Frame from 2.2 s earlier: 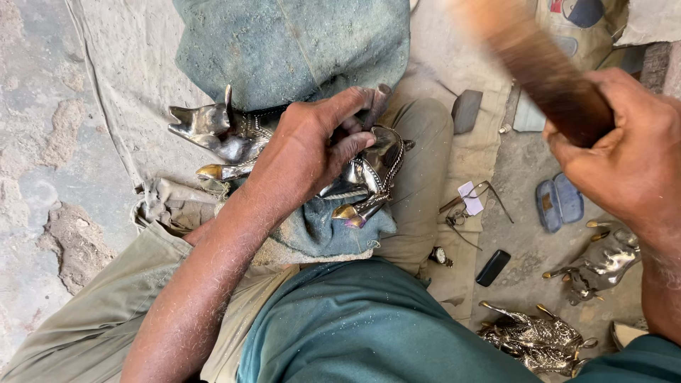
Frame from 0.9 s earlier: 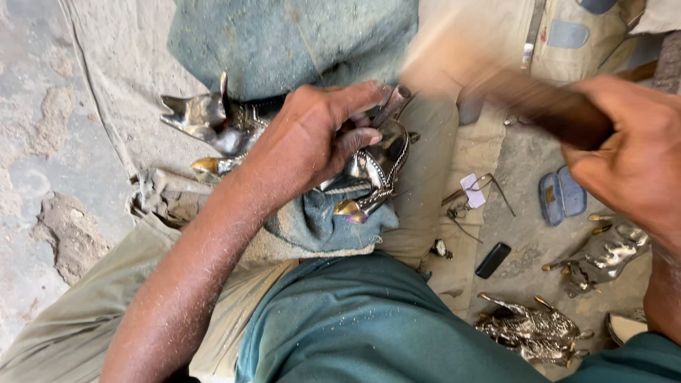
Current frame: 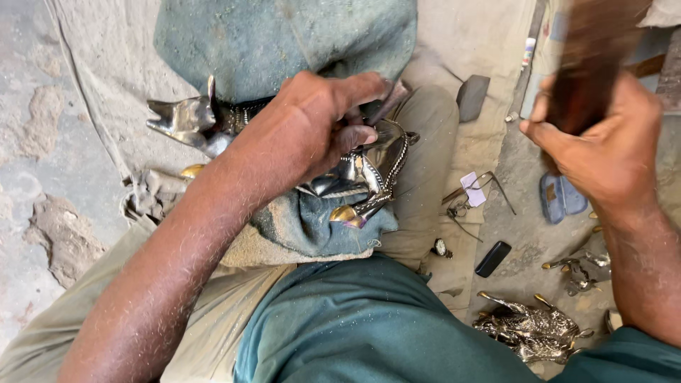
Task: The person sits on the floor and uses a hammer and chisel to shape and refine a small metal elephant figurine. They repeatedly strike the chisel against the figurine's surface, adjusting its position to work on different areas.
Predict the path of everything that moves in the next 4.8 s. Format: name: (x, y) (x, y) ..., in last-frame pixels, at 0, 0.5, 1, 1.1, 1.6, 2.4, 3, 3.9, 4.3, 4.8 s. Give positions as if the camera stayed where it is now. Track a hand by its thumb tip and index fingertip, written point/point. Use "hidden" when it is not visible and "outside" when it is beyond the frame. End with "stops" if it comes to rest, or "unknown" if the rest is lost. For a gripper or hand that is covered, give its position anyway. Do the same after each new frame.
shiny brass bull figurine: (295, 149) (295, 149) (295, 149) (295, 149) (290, 174) (299, 169) (299, 169) (293, 190) (290, 243) (270, 235)
wooden mallet stick: (591, 59) (582, 73) (496, 128) (460, 175) (444, 176) (409, 177) (582, 142) hidden hidden hidden
small steel chisel: (388, 103) (385, 98) (353, 110) (209, 124) (132, 180) (371, 122) (375, 128) (196, 284) outside (204, 382)
left hand: (377, 133)/(392, 81) (369, 127)/(391, 74) (365, 149)/(353, 133) (251, 149)/(225, 136) (161, 162)/(145, 162) (364, 166)/(370, 121) (363, 160)/(384, 113) (180, 135)/(193, 156) (111, 331)/(87, 298) (226, 316)/(174, 352)
right hand: (532, 123)/(543, 95) (516, 119)/(527, 108) (470, 192)/(482, 159) (440, 223)/(452, 185) (401, 223)/(380, 234) (399, 130)/(421, 82) (489, 169)/(550, 139) (377, 211)/(375, 220) (368, 276)/(380, 259) (316, 219)/(328, 163)

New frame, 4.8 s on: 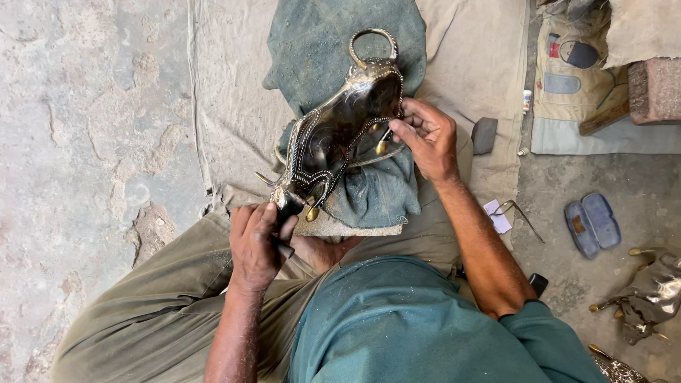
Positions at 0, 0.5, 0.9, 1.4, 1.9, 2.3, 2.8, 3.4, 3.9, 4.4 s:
shiny brass bull figurine: (340, 126) (348, 128) (350, 134) (436, 166) (545, 137) (366, 93) (365, 131) (380, 126) (369, 126) (367, 133)
small steel chisel: (281, 245) (296, 245) (314, 256) (331, 261) (346, 266) (350, 241) (323, 230) (292, 146) hidden hidden
thin beige rope loop: (367, 161) (367, 161) (367, 161) (344, 188) (327, 202) (327, 189) (357, 214) (298, 141) (277, 142) (259, 143)
left hand: (298, 211)/(273, 193) (310, 211)/(294, 204) (327, 221)/(310, 211) (399, 294)/(402, 271) (352, 260)/(358, 241) (361, 239)/(358, 205) (347, 231)/(343, 194) (324, 106)/(320, 94) (350, 118)/(319, 93) (335, 133)/(304, 87)
right hand: (372, 100)/(380, 70) (386, 112)/(399, 80) (388, 142)/(378, 122) (456, 173)/(430, 150) (544, 165)/(528, 142) (386, 69)/(356, 84) (380, 105)/(357, 128) (390, 82)/(363, 108) (373, 78)/(363, 87) unknown

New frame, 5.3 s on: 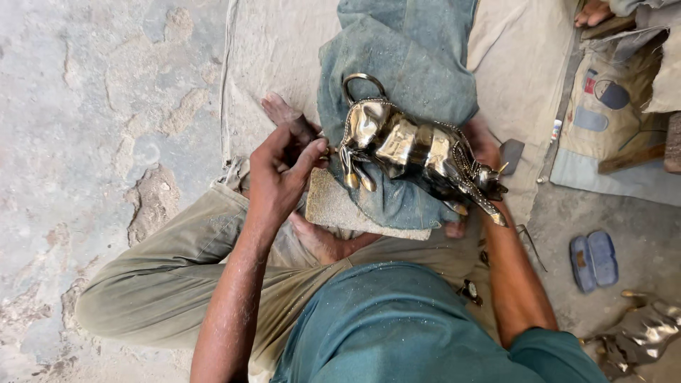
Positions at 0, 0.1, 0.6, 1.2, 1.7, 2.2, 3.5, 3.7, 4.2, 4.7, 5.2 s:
wooden mallet stick: hidden (509, 139) (576, 100) (520, 19) (427, 9) outside outside (356, 35) (399, 37) (481, 18) (558, 107)
small steel chisel: (305, 130) (305, 121) (327, 92) (318, 85) (311, 84) (313, 89) (312, 106) (311, 111) (316, 123) (316, 120) (382, 126)
left hand: (327, 141)/(321, 128) (328, 139)/(318, 118) (331, 120)/(328, 84) (320, 115)/(323, 78) (318, 111)/(321, 80) (317, 119)/(317, 82) (322, 134)/(310, 101) (323, 139)/(308, 101) (329, 147)/(311, 111) (330, 148)/(314, 111) (384, 150)/(380, 114)
right hand: (454, 125)/(477, 87) (479, 138)/(514, 95) (514, 155)/(544, 126) (465, 122)/(477, 93) (455, 70)/(442, 36) (448, 35)/(433, 5) (400, 55)/(376, 11) (426, 52)/(390, 25) (443, 58)/(426, 33) (426, 53)/(423, 42) (520, 144)/(531, 102)

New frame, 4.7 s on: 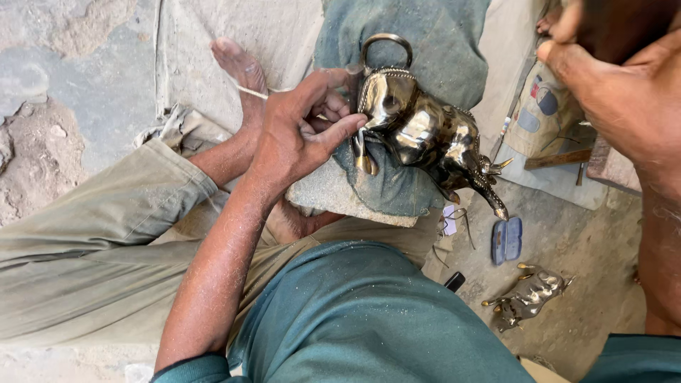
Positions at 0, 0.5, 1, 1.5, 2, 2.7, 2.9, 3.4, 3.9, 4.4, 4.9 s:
wooden mallet stick: (623, 23) (611, 126) (611, 104) (526, 96) (500, 108) (605, 103) (575, 101) (678, 142) (614, 139) (668, 136) (556, 143)
small steel chisel: (352, 87) (441, 113) (465, 110) hidden hidden (475, 124) (463, 137) (474, 118) (481, 130) (471, 123) (466, 122)
left hand: (361, 123)/(353, 76) (433, 138)/(445, 98) (456, 137)/(459, 110) (456, 137)/(453, 113) (471, 148)/(483, 117) (467, 149)/(476, 116) (452, 160)/(462, 133) (456, 147)/(480, 108) (460, 148)/(493, 114) (450, 143)/(479, 108) (444, 143)/(475, 107)
right hand: (533, 44)/(535, 30) (564, 154)/(585, 115) (599, 138)/(617, 113) (594, 127)/(600, 87) (572, 151)/(587, 125) (579, 141)/(597, 114) (572, 153)/(590, 120) (576, 183)/(602, 164) (589, 187)/(609, 168) (585, 175)/(601, 168) (595, 181)/(603, 172)

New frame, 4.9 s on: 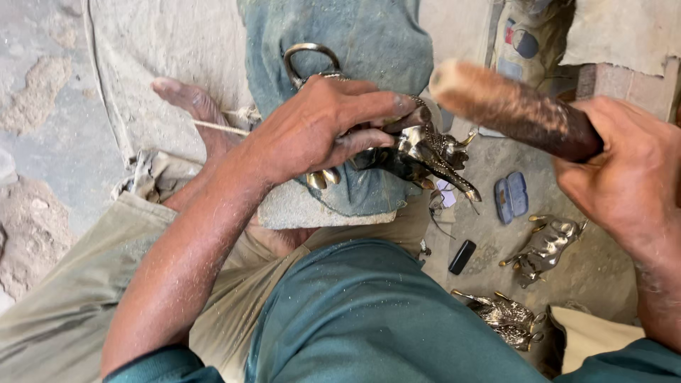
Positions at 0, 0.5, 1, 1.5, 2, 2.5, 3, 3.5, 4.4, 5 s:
wooden mallet stick: (516, 110) (630, 104) (520, 105) (503, 108) (600, 100) (571, 104) (526, 97) (555, 105) (514, 132) (522, 92)
small steel chisel: (408, 119) (402, 117) (399, 117) (397, 114) (403, 116) (402, 120) (410, 116) (377, 163) (417, 128) (439, 126)
left hand: (390, 144)/(412, 102) (388, 144)/(406, 99) (384, 144)/(402, 100) (382, 140)/(402, 96) (384, 136)/(407, 96) (391, 134)/(411, 99) (391, 133)/(414, 97) (389, 190)/(393, 170) (443, 147)/(432, 132) (453, 149)/(444, 134)
right hand: (562, 141)/(568, 132) (553, 134)/(565, 128) (547, 132)/(558, 113) (543, 130)/(551, 123) (532, 124)/(543, 118) (511, 130)/(532, 118) (521, 130)/(534, 130) (480, 154)/(493, 144) (483, 168)/(500, 141) (622, 126)/(625, 101)

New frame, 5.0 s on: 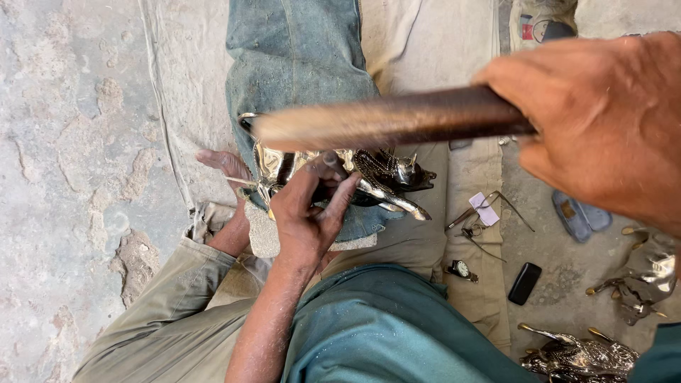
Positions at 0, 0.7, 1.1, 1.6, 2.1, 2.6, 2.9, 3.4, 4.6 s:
wooden mallet stick: (399, 117) (381, 112) (394, 117) (420, 99) (424, 152) (398, 133) (455, 113) (579, 151) (597, 175)
small steel chisel: (331, 163) (344, 171) (349, 175) (357, 177) (357, 183) (355, 176) (343, 185) (404, 167) (403, 178)
left hand: (355, 181)/(336, 169) (359, 185)/(346, 171) (360, 192)/(348, 177) (365, 191)/(355, 176) (370, 190)/(356, 173) (372, 191)/(358, 178) (366, 191)/(352, 176) (386, 191)/(405, 155) (369, 179)/(407, 160)
right hand: (522, 130)/(511, 103) (491, 149)/(470, 110) (530, 154)/(522, 127) (513, 155)/(508, 124) (522, 152)/(505, 122) (531, 164)/(518, 132) (529, 156)/(540, 134) (499, 220)/(520, 186) (506, 217)/(520, 208)

